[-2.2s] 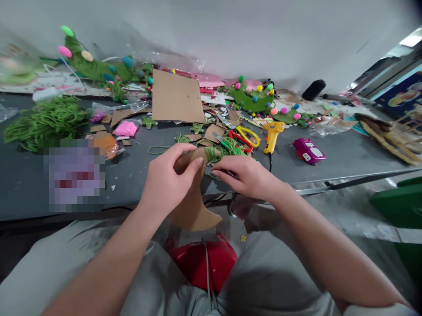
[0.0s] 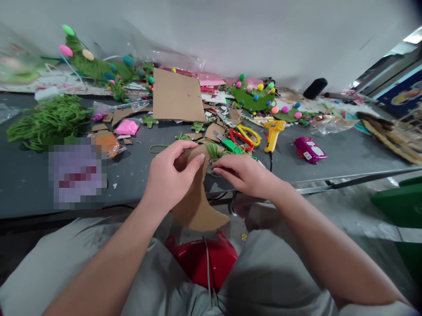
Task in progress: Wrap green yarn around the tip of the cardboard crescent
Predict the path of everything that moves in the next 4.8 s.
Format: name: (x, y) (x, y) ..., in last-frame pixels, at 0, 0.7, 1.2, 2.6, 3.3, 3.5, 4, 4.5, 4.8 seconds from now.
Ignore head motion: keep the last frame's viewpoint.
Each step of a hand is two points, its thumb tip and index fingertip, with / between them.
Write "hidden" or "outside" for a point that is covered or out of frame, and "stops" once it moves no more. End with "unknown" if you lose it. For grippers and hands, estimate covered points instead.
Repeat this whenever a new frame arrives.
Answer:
cardboard crescent: (193, 202) (183, 228) (185, 231) (190, 212) (178, 230) (179, 230) (187, 216) (186, 203) (182, 219)
green yarn strand: (214, 154) (227, 177) (232, 176) (220, 165) (231, 181) (232, 180) (228, 163) (211, 154) (218, 162)
left hand: (203, 157)/(198, 150) (217, 180)/(217, 174) (221, 180)/(220, 172) (209, 168)/(208, 160) (225, 190)/(218, 178) (227, 192)/(216, 179) (216, 169)/(211, 158) (198, 158)/(197, 148) (208, 173)/(211, 164)
right hand: (216, 171)/(214, 176) (222, 165)/(223, 167) (222, 159)/(224, 163) (221, 170)/(218, 172) (225, 172)/(230, 172) (225, 170)/(231, 171) (222, 159)/(226, 167) (211, 177)/(210, 179) (216, 172)/(219, 175)

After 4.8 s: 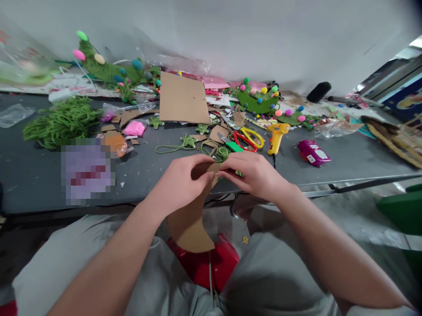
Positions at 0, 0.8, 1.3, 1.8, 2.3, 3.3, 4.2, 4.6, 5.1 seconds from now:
cardboard crescent: (188, 218) (193, 224) (197, 205) (191, 214) (183, 229) (196, 201) (185, 228) (192, 220) (195, 211)
green yarn strand: (223, 163) (232, 165) (212, 148) (218, 162) (231, 182) (215, 151) (232, 178) (230, 166) (226, 157)
left hand: (213, 173)/(216, 164) (227, 176)/(218, 162) (210, 153)/(198, 149) (211, 169)/(208, 160) (221, 179)/(220, 175) (207, 154)/(203, 147) (224, 179)/(223, 173) (221, 169)/(218, 160) (214, 164)/(213, 151)
right hand: (222, 173)/(224, 176) (226, 162)/(226, 165) (215, 172)/(210, 174) (220, 174)/(218, 176) (224, 174)/(228, 175) (217, 175)/(214, 177) (228, 165)/(230, 167) (230, 160)/(229, 163) (228, 163)/(227, 167)

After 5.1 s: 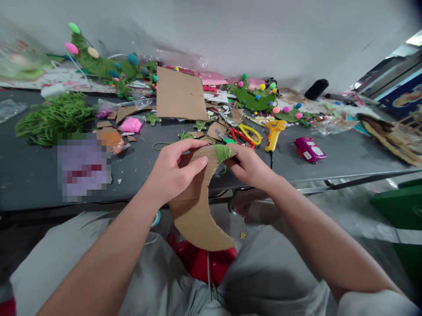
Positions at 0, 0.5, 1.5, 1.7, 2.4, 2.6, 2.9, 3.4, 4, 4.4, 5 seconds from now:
cardboard crescent: (192, 206) (191, 199) (175, 215) (175, 214) (187, 199) (189, 197) (188, 192) (186, 197) (170, 222) (170, 222) (185, 211)
green yarn strand: (223, 154) (216, 152) (222, 176) (226, 175) (218, 149) (218, 148) (214, 150) (215, 155) (227, 180) (228, 180) (226, 160)
left hand: (211, 159)/(210, 147) (203, 157)/(197, 147) (207, 170)/(212, 164) (212, 169)/(215, 165) (205, 150)/(200, 146) (203, 150)/(199, 145) (198, 150)/(195, 145) (201, 154)/(199, 148) (216, 173)/(215, 171) (217, 175)/(217, 171) (213, 156)/(208, 154)
right hand: (226, 159)/(224, 163) (215, 171)/(215, 175) (220, 171)/(222, 171) (222, 163)/(227, 165) (217, 161)/(214, 168) (214, 165)/(212, 172) (212, 169)/(206, 170) (215, 169)/(214, 171) (222, 164)/(225, 165) (222, 165)/(224, 165) (225, 157)/(224, 160)

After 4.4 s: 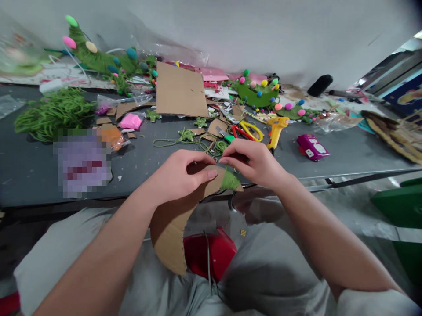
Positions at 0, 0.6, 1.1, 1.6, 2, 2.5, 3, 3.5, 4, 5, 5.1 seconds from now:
cardboard crescent: (170, 219) (186, 208) (193, 193) (184, 200) (174, 213) (173, 213) (182, 207) (192, 195) (188, 195) (177, 213) (178, 211)
green yarn strand: (229, 177) (227, 157) (218, 145) (216, 158) (221, 172) (225, 172) (229, 163) (220, 146) (216, 149) (228, 171) (228, 170)
left hand: (218, 172)/(218, 168) (214, 153)/(209, 151) (205, 146)/(199, 143) (206, 156)/(203, 151) (211, 166)/(210, 165) (214, 166)/(213, 164) (214, 160)/(212, 158) (205, 147)/(201, 145) (202, 151)/(198, 147) (215, 166)/(214, 163) (216, 165)/(214, 162)
right hand: (223, 162)/(226, 162) (226, 154)/(225, 157) (215, 165)/(214, 170) (219, 167)/(216, 170) (221, 166)/(219, 167) (228, 158)/(225, 161) (224, 160)/(220, 161) (214, 166)/(216, 174) (215, 169)/(214, 171) (227, 158)/(228, 161) (228, 156)/(228, 160)

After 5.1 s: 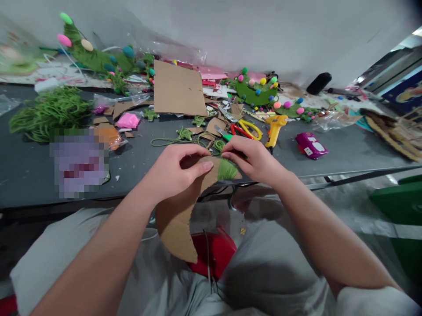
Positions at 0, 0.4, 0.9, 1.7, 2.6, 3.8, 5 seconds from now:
cardboard crescent: (175, 211) (186, 193) (187, 194) (174, 218) (170, 230) (186, 198) (180, 220)
green yarn strand: (226, 169) (218, 146) (214, 148) (225, 177) (234, 181) (213, 151) (232, 165)
left hand: (214, 164)/(212, 161) (202, 147)/(199, 143) (199, 148)/(195, 145) (215, 169)/(215, 168) (221, 177)/(220, 174) (202, 151)/(196, 147) (220, 164)/(216, 162)
right hand: (226, 155)/(225, 159) (215, 165)/(211, 170) (211, 171)/(213, 177) (219, 165)/(221, 166) (223, 151)/(225, 155) (213, 169)/(213, 170) (226, 151)/(231, 160)

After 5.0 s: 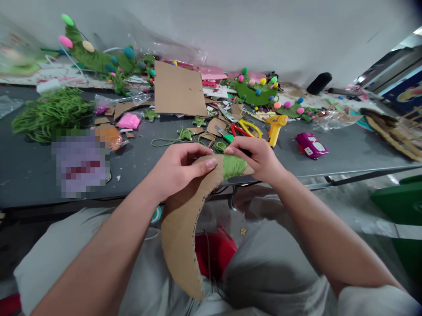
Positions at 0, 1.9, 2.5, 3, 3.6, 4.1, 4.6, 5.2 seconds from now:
cardboard crescent: (181, 219) hidden hidden (116, 176) (171, 183) (179, 179) (175, 230) (189, 220)
green yarn strand: (233, 165) (247, 131) (269, 138) (218, 150) (200, 155) (198, 161) (229, 180) (233, 172)
right hand: (226, 151)/(231, 160) (244, 135)/(251, 141) (280, 105)/(277, 119) (226, 137)/(221, 123) (205, 157)/(199, 159) (214, 183)/(203, 183) (231, 170)/(220, 171) (230, 158)/(226, 162)

